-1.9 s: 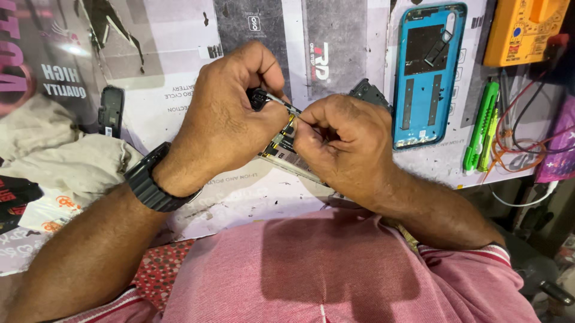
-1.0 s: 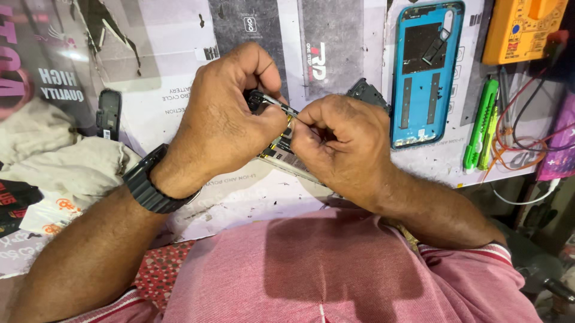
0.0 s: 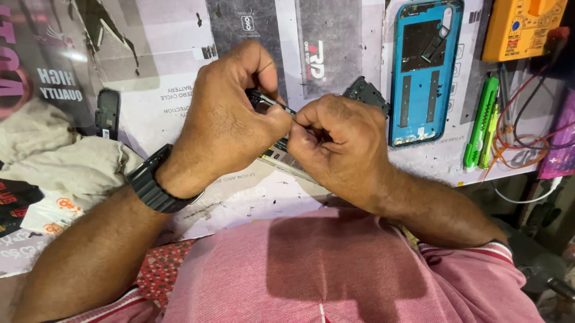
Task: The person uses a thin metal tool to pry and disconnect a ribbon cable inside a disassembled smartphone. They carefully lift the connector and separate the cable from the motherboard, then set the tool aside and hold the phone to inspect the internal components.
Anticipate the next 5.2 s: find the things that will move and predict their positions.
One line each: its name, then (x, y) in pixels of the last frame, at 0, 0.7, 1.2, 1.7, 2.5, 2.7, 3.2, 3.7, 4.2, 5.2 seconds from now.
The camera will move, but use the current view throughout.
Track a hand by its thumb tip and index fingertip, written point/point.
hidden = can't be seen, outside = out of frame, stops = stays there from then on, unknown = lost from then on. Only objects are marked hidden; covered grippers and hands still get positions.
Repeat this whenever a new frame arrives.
left hand: (277, 107)/(265, 95) (273, 108)/(257, 97) (270, 102)/(265, 90) (266, 101)/(265, 87) (268, 101)/(266, 87) (269, 103)/(266, 87) (270, 106)/(266, 86) (270, 106)/(267, 88) (271, 105)/(266, 87) (266, 105)/(270, 88)

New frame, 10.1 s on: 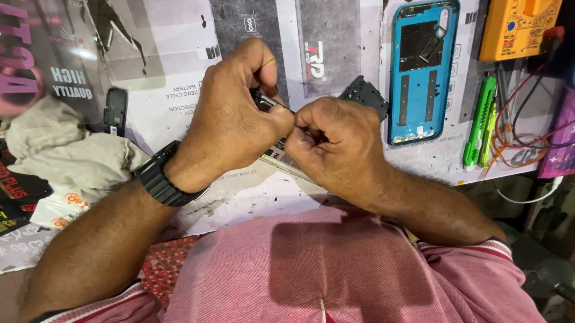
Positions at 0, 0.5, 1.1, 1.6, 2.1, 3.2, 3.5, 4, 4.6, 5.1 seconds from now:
right hand: (295, 127)/(307, 126) (291, 128)/(298, 105) (295, 119)/(300, 117) (293, 116)/(301, 120) (294, 117)/(303, 120) (290, 121)/(298, 121) (293, 120)/(297, 120) (296, 130)/(300, 121) (318, 140)/(319, 128) (319, 145)/(327, 123)

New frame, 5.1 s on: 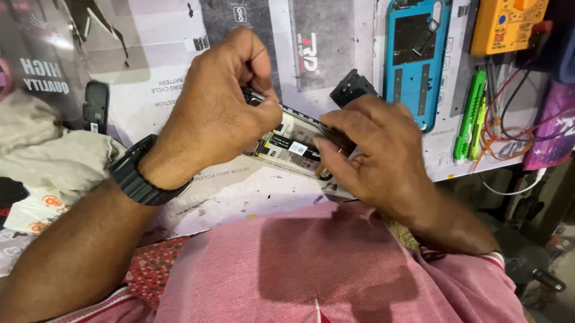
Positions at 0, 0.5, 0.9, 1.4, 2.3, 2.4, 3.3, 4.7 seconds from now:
disassembled smartphone with exposed battery: (282, 135) (279, 140) (282, 141) (285, 143) (282, 144) (283, 143) (283, 146) (280, 150)
left hand: (272, 98)/(258, 83) (274, 102)/(255, 87) (274, 104)/(259, 88) (276, 107)/(263, 88) (258, 89)/(260, 86) (259, 90)/(260, 86) (270, 97)/(267, 85) (273, 103)/(263, 82)
right hand: (316, 143)/(324, 120) (286, 124)/(287, 112) (293, 120)/(288, 113) (290, 117)/(292, 115) (303, 128)/(295, 120) (303, 128)/(295, 120) (304, 129)/(298, 123) (300, 131)/(293, 124)

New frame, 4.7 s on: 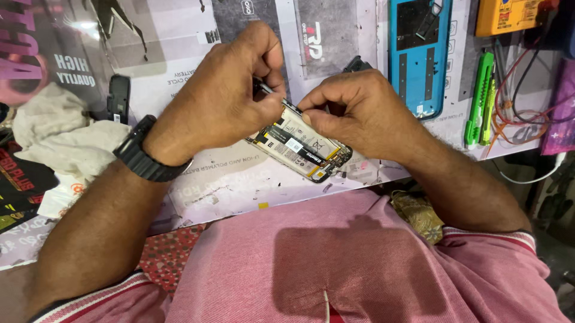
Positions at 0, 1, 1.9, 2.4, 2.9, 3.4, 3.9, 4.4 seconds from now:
disassembled smartphone with exposed battery: (288, 135) (291, 137) (282, 135) (287, 145) (286, 158) (288, 154) (290, 130) (292, 125)
left hand: (281, 90)/(270, 70) (290, 103)/(279, 81) (289, 100)/(274, 89) (301, 121)/(303, 104) (299, 145)/(304, 128) (306, 138)/(309, 130) (296, 112)/(302, 104) (293, 107)/(299, 100)
right hand: (307, 117)/(300, 111) (310, 121)/(302, 114) (325, 135)/(315, 125) (322, 137)/(316, 125) (323, 140)/(342, 122) (323, 126)/(331, 114) (332, 100)/(316, 89) (329, 92)/(314, 86)

